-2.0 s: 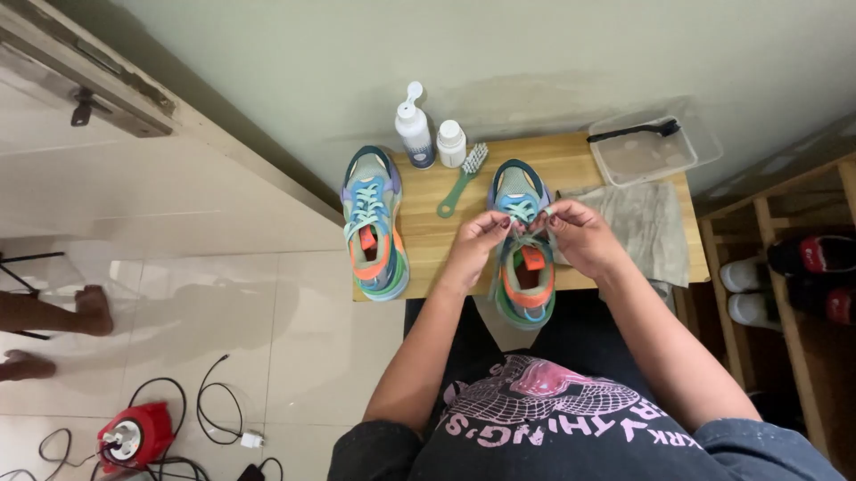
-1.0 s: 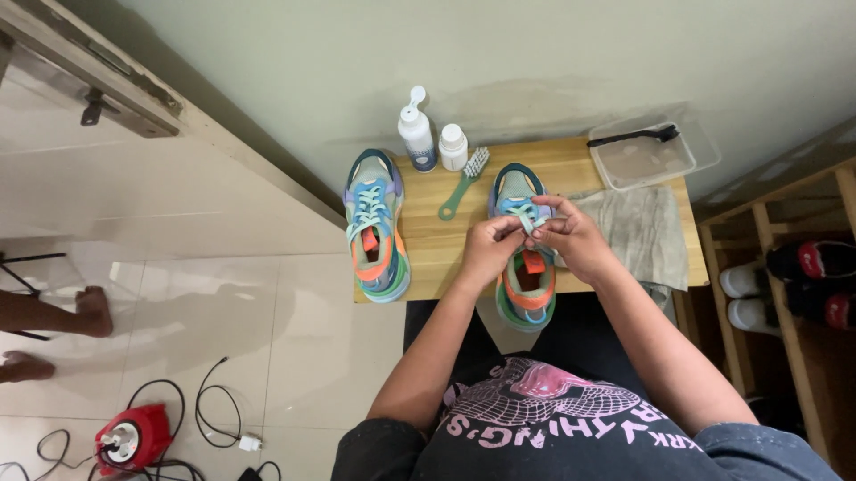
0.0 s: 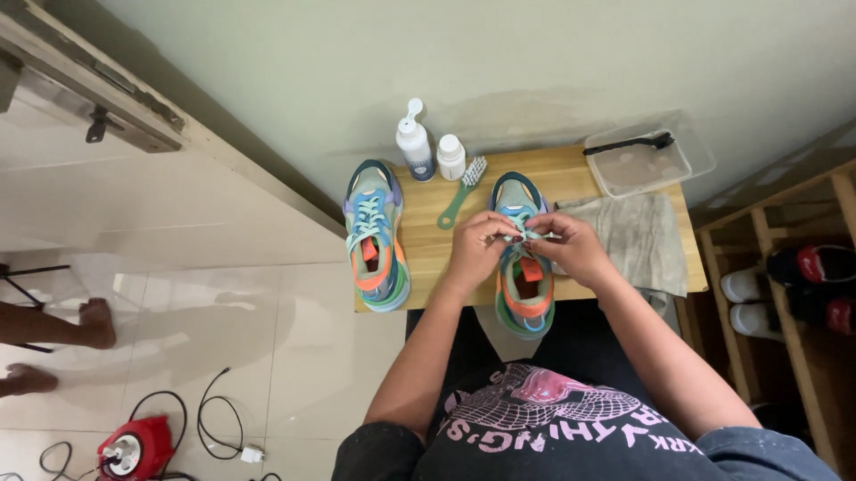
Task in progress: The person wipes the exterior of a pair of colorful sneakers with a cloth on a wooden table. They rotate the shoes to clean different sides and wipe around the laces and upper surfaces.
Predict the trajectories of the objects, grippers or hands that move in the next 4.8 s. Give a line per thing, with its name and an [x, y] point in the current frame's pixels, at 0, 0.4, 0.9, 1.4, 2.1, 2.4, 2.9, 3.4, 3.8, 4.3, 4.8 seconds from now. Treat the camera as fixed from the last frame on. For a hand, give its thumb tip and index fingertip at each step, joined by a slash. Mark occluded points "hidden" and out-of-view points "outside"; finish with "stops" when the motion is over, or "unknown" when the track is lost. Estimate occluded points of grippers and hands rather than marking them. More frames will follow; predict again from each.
grey-beige cleaning cloth: [634, 243] [634, 243] [634, 243] [634, 243] [634, 243] [634, 243] [634, 243] [634, 243] [634, 243] [624, 240] [610, 259]
left hand: [510, 237]/[518, 234] [515, 235]/[528, 232] [518, 255]/[524, 253] [521, 249]/[509, 225] [518, 260]/[511, 237] [517, 274]/[512, 249] [473, 275]/[469, 257] [531, 288]/[508, 250] [511, 284]/[507, 256] stops
right hand: [525, 246]/[526, 221] [544, 229]/[536, 222] [546, 217]/[556, 191] [543, 229]/[550, 201] [552, 216]/[550, 215] [551, 215]/[548, 214] [568, 234]/[567, 223] [538, 286]/[544, 240] [558, 243]/[565, 212] [579, 234]/[592, 207] [631, 254]/[631, 230]

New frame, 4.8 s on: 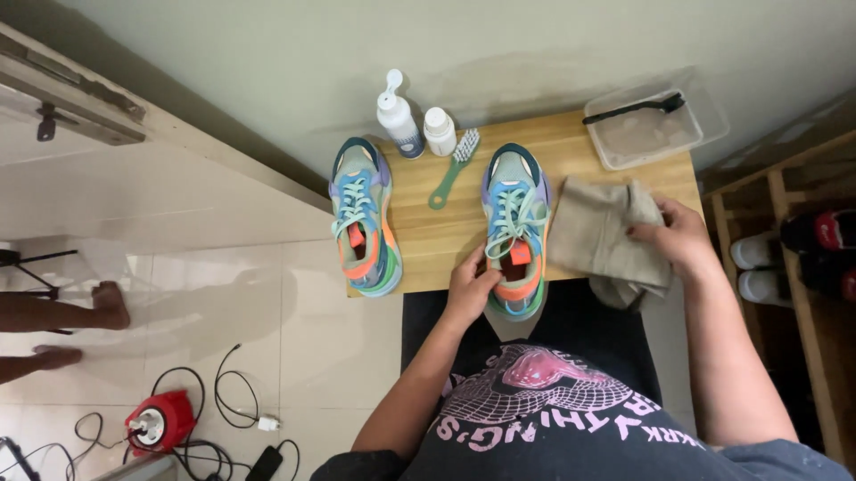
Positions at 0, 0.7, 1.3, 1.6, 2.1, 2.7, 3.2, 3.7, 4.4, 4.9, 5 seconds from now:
colorful sneaker with mint laces: [515, 231] [515, 235] [516, 234] [512, 230] [493, 227] [493, 228] [501, 258] [386, 232] [376, 217] stops
colorful sneaker with mint laces: [364, 216] [364, 216] [364, 216] [364, 216] [364, 216] [369, 216] [366, 251] [301, 305] [407, 292] [523, 224] [521, 222]
grey-beige cleaning cloth: [611, 238] [553, 177] [563, 238] [574, 287] [570, 281] [555, 287] [577, 297] [446, 266] [531, 262] [577, 225] [577, 221]
left hand: [500, 272]/[497, 236] [498, 270]/[502, 241] [499, 261]/[503, 233] [483, 248]/[491, 230] [350, 262]/[328, 235] [372, 242]/[356, 222] [349, 293]/[351, 283] [295, 361]/[291, 349] [378, 345]/[384, 328] [509, 251]/[502, 225] [507, 247]/[499, 223]
right hand: [633, 232]/[635, 206] [557, 159]/[540, 134] [562, 233]/[545, 197] [576, 277]/[552, 243] [549, 246]/[543, 239] [497, 260]/[524, 248] [521, 262]/[545, 264] [400, 230]/[425, 228] [506, 240]/[515, 212] [549, 220]/[554, 190] [545, 222]/[548, 193]

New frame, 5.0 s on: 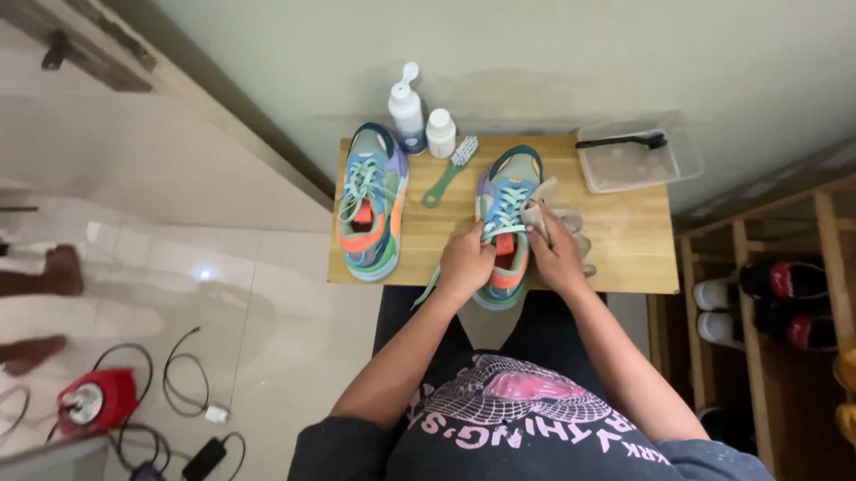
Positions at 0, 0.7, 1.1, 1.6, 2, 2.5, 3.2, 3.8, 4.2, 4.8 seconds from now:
grey-beige cleaning cloth: [559, 230] [540, 166] [511, 158] [491, 147] [499, 138] [514, 164] [529, 211] [558, 209] [550, 214] [584, 225]
left hand: [491, 246]/[485, 224] [489, 244]/[485, 223] [492, 247]/[488, 224] [495, 250]/[492, 227] [494, 252]/[492, 227] [499, 249]/[492, 228] [504, 233]/[511, 210] [476, 255]/[469, 245] [511, 280]/[489, 282] [515, 276]/[506, 225]
right hand: [529, 227]/[535, 201] [502, 208]/[505, 183] [522, 158]/[531, 167] [481, 156]/[500, 153] [500, 130]/[520, 145] [509, 165]/[525, 155] [521, 223]/[540, 204] [532, 262]/[548, 229] [529, 249]/[547, 222] [554, 257]/[577, 227]

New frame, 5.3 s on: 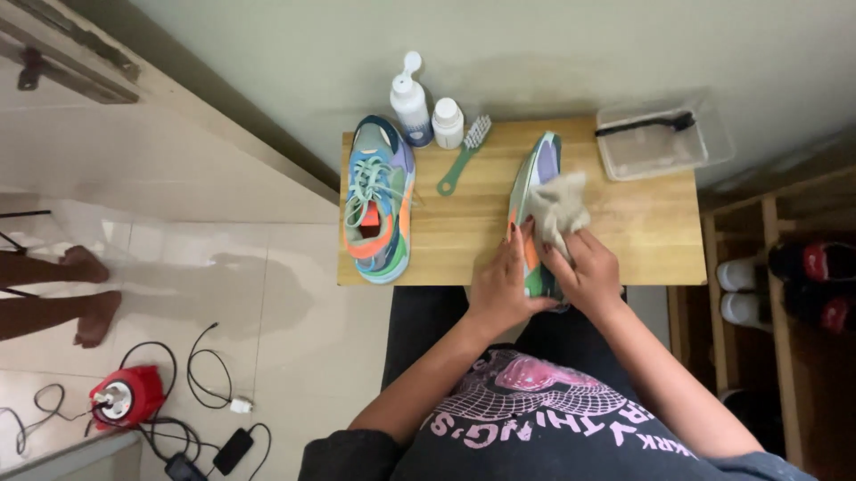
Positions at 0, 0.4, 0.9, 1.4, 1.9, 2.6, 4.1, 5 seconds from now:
colorful sneaker with mint laces: [538, 218] [543, 219] [546, 220] [552, 225] [551, 222] [555, 230] [530, 242] [519, 228]
grey-beige cleaning cloth: [560, 211] [573, 238] [575, 265] [593, 295] [582, 270] [597, 266] [604, 257] [521, 295]
left hand: [560, 305]/[521, 223] [535, 314]/[522, 224] [525, 316]/[538, 225] [522, 311]/[540, 220] [521, 296]/[558, 228] [526, 316]/[542, 228] [511, 278]/[543, 230] [482, 252]/[501, 220]
right hand: [543, 249]/[555, 251] [567, 278]/[571, 266] [565, 313]/[571, 287] [597, 322]/[602, 306] [575, 306]/[582, 283] [602, 292]/[600, 275] [608, 250]/[615, 234] [516, 320]/[505, 299]

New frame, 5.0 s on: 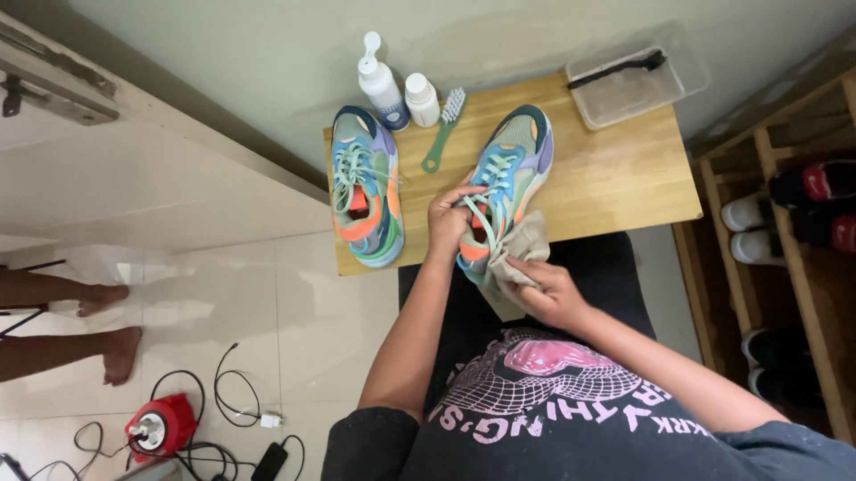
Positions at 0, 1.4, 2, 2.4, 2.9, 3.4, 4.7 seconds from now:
grey-beige cleaning cloth: [519, 258] [559, 206] [554, 237] [559, 214] [559, 229] [550, 230] [547, 231]
left hand: [474, 222]/[487, 186] [489, 212]/[493, 205] [487, 212]/[490, 204] [487, 208]/[492, 203] [488, 201]/[493, 201] stops
right hand: [518, 284]/[504, 264] [531, 196]/[534, 202] [529, 210]/[527, 211] [543, 189]/[542, 194] [545, 192]/[542, 197] [524, 190]/[526, 195] [539, 191]/[537, 197]

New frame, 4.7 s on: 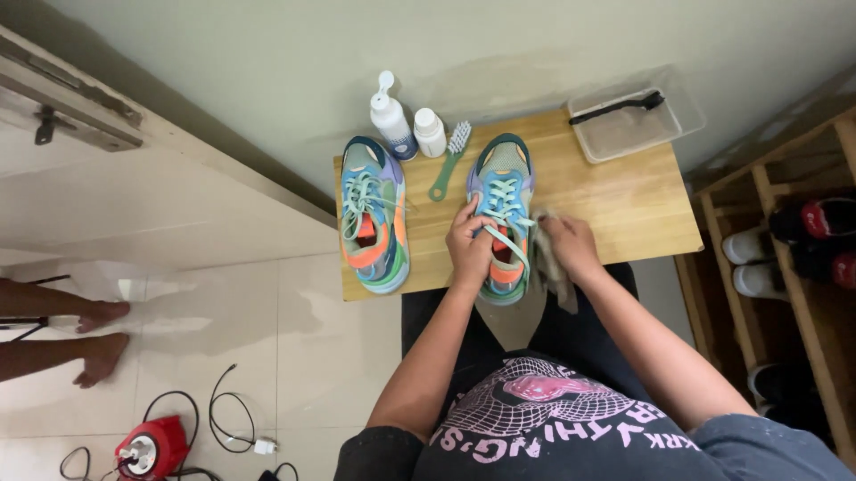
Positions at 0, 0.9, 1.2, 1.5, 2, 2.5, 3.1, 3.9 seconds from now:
grey-beige cleaning cloth: [551, 261] [556, 277] [568, 270] [563, 300] [552, 271] [577, 260] [567, 259] [650, 199]
right hand: [543, 221]/[541, 226] [536, 247]/[530, 252] [550, 237]/[545, 241] [532, 274]/[527, 280] [539, 232]/[535, 236] [571, 232]/[569, 236] [550, 233]/[551, 238] [664, 184]/[667, 192]

